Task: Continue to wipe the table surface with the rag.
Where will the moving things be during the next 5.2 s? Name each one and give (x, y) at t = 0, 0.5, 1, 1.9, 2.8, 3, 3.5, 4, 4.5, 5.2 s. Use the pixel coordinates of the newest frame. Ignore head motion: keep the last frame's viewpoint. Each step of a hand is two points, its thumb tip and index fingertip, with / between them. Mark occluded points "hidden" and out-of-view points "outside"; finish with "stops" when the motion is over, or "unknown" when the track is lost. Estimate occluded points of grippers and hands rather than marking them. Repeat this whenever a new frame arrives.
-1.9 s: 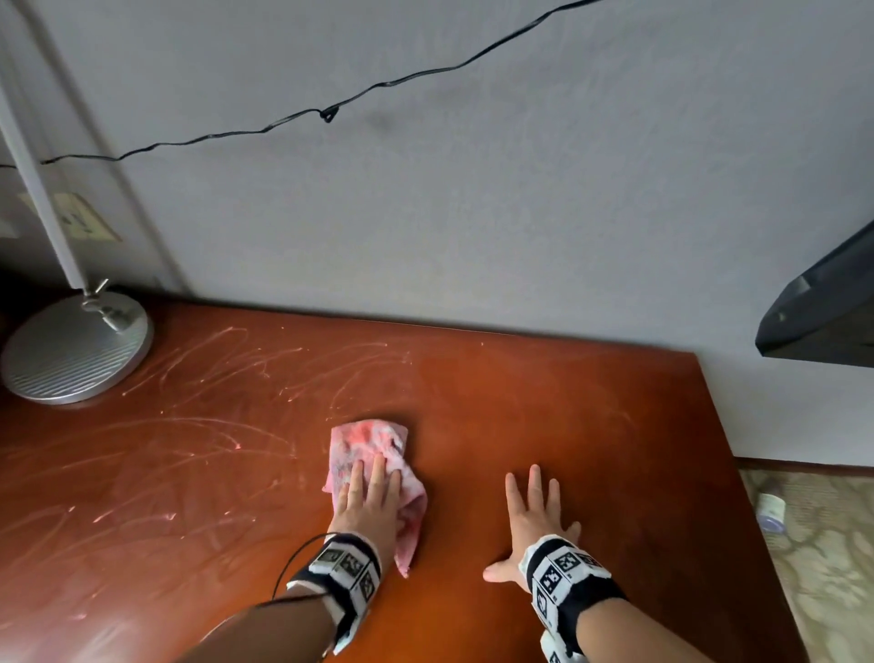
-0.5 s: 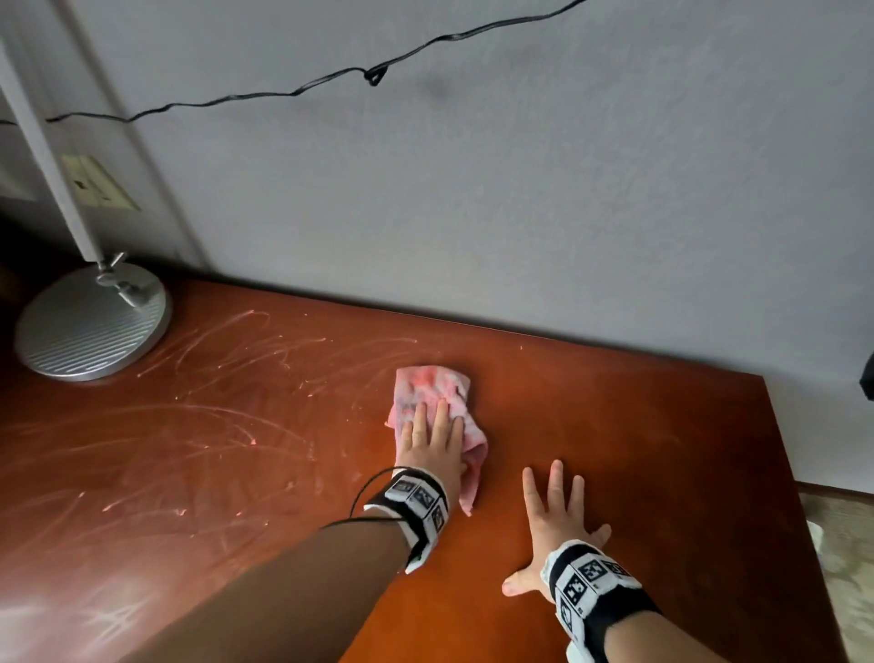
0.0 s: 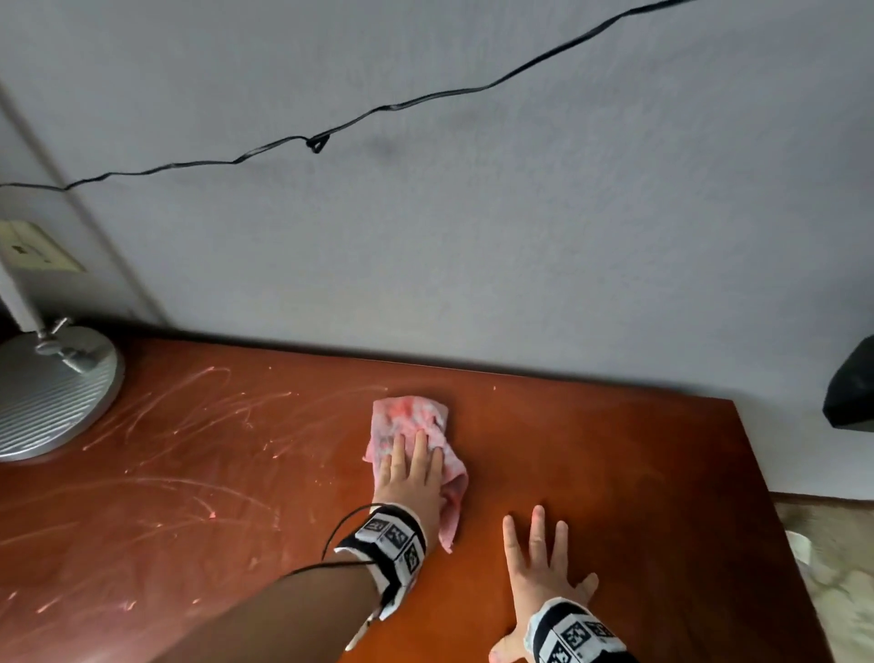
pink rag: (414, 451) (412, 456) (484, 401) (522, 397) (351, 499) (319, 448) (369, 400) (350, 380) (326, 468) (259, 579)
left hand: (445, 494)/(435, 442) (439, 501)/(435, 446) (495, 458)/(506, 401) (537, 432)/(540, 394) (393, 535)/(371, 483) (362, 480)/(336, 434) (401, 428)/(387, 387) (383, 420)/(366, 372) (360, 507)/(346, 455) (313, 623)/(282, 559)
right hand: (507, 578)/(514, 514) (465, 568)/(488, 460) (467, 568)/(490, 471) (530, 559)/(560, 472) (433, 618)/(463, 513) (426, 618)/(463, 510) (425, 626)/(460, 508) (426, 625)/(460, 504) (425, 625)/(460, 503) outside/(432, 620)

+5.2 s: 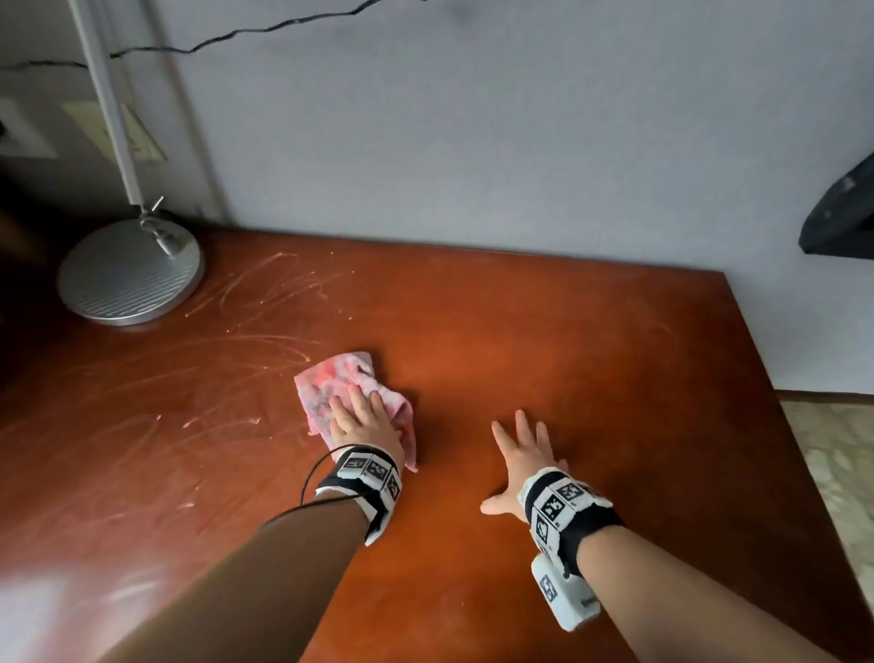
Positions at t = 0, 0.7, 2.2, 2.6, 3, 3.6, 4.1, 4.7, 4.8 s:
pink rag: (355, 402) (366, 531) (218, 580) (186, 527) (261, 441) (280, 427) (315, 355) (407, 337) (369, 326)
left hand: (402, 431)/(370, 389) (445, 635)/(388, 561) (272, 614)/(248, 557) (221, 575)/(215, 510) (288, 486)/(286, 430) (307, 468)/(298, 420) (344, 385)/(334, 347) (413, 377)/(425, 334) (390, 360)/(389, 320)
right hand: (487, 506)/(494, 425) (485, 520)/(494, 434) (319, 622)/(326, 514) (316, 627)/(324, 510) (347, 550)/(372, 457) (393, 463)/(416, 385) (398, 440)/(421, 361) (436, 416)/(474, 342) (437, 417)/(474, 342)

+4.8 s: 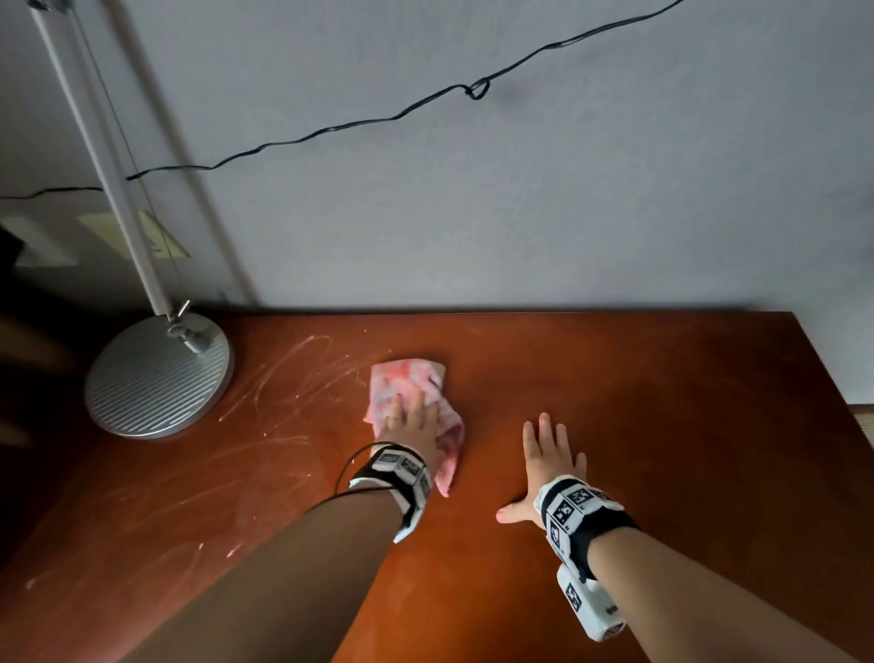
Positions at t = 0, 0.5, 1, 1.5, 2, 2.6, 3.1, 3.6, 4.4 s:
pink rag: (412, 410) (384, 386) (376, 346) (386, 331) (339, 343) (312, 355) (317, 389) (310, 412) (381, 437)
left hand: (439, 449)/(433, 400) (427, 417)/(402, 379) (417, 373)/(390, 336) (424, 353)/(402, 321) (377, 363)/(352, 333) (359, 375)/(329, 346) (366, 410)/(334, 377) (359, 431)/(325, 397) (422, 466)/(399, 423)
right hand: (500, 518)/(530, 422) (500, 520)/(530, 422) (478, 506)/(511, 406) stops

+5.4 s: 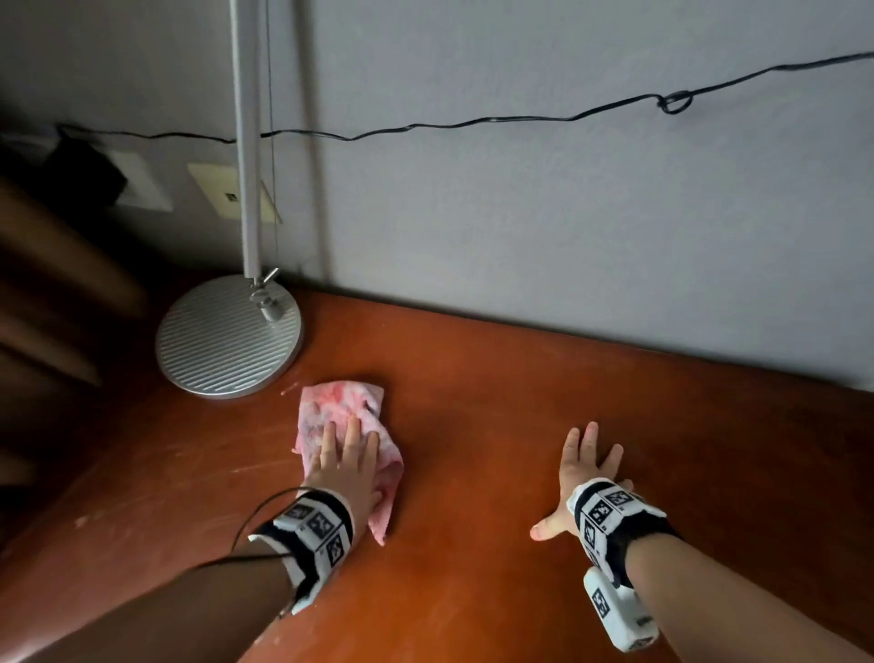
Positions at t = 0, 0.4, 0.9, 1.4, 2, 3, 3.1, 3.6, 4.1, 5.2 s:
pink rag: (347, 440) (317, 443) (338, 482) (286, 508) (246, 562) outside outside outside outside outside
left hand: (382, 487)/(371, 434) (351, 487)/(337, 432) (378, 522)/(353, 465) (334, 559)/(315, 498) (291, 605)/(272, 544) outside outside outside outside outside
right hand: (531, 536)/(575, 430) (462, 643)/(483, 523) outside/(482, 555) outside/(485, 561) outside/(471, 625) outside outside outside outside outside/(428, 662)

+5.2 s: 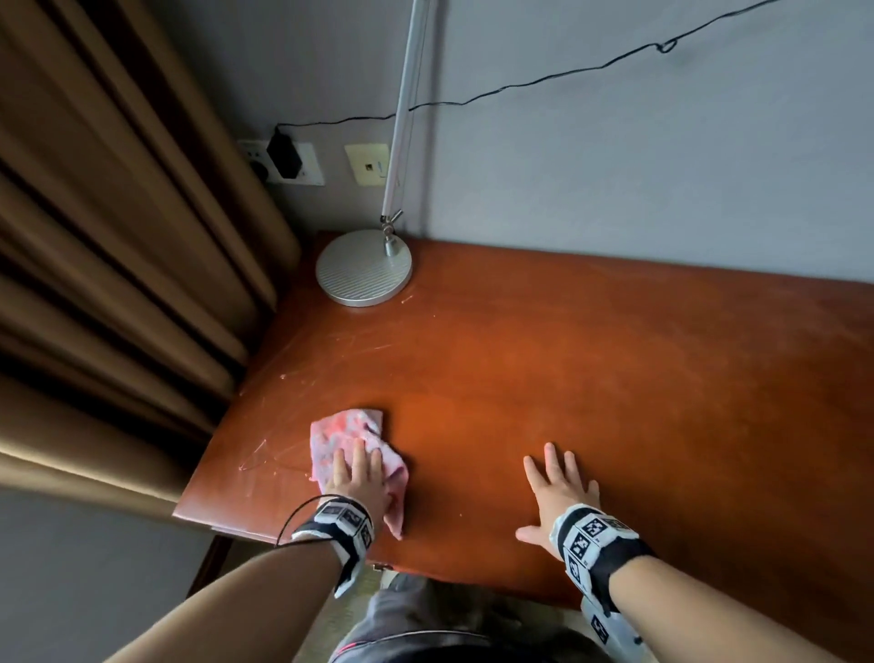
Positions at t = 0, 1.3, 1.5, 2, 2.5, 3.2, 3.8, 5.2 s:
pink rag: (355, 458) (356, 429) (349, 421) (417, 388) (441, 362) (404, 315) (441, 285) (463, 414)
left hand: (385, 497)/(379, 466) (382, 476)/(376, 422) (362, 462)/(371, 425) (429, 426)/(438, 384) (452, 397)/(455, 356) (428, 344)/(421, 335) (465, 309)/(455, 284) (483, 458)/(481, 408)
right hand: (521, 530)/(527, 456) (444, 486)/(463, 411) (451, 486)/(468, 412) (474, 462)/(508, 396) (509, 429)/(534, 364) (520, 408)/(537, 338) (518, 409)/(538, 337) (535, 418)/(553, 350)

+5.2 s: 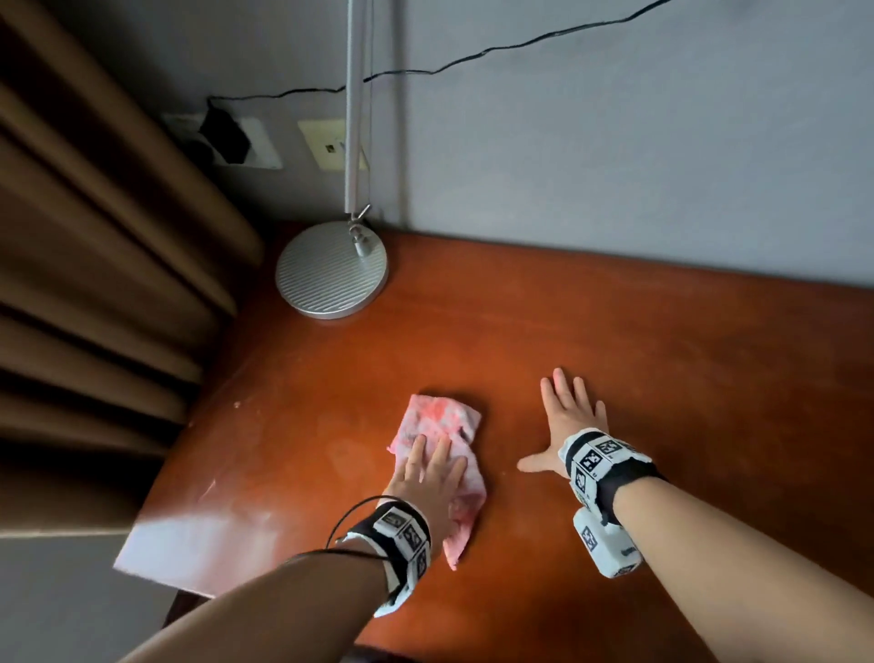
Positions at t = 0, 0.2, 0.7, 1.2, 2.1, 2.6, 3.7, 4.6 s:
pink rag: (438, 458) (330, 440) (266, 456) (201, 476) (240, 519) (352, 543) (413, 512) (291, 532)
left hand: (458, 513)/(459, 450) (373, 483)/(369, 446) (300, 499)/(287, 446) (226, 529)/(226, 469) (243, 573)/(264, 518) (332, 655)/(360, 561) (464, 598)/(461, 548) (310, 587)/(320, 531)
right hand: (521, 467)/(548, 379) (514, 463)/(538, 389) (446, 517)/(481, 439) (366, 542)/(408, 456) (369, 535)/(406, 480) (477, 602)/(538, 527) (554, 651)/(585, 535) (450, 608)/(455, 503)

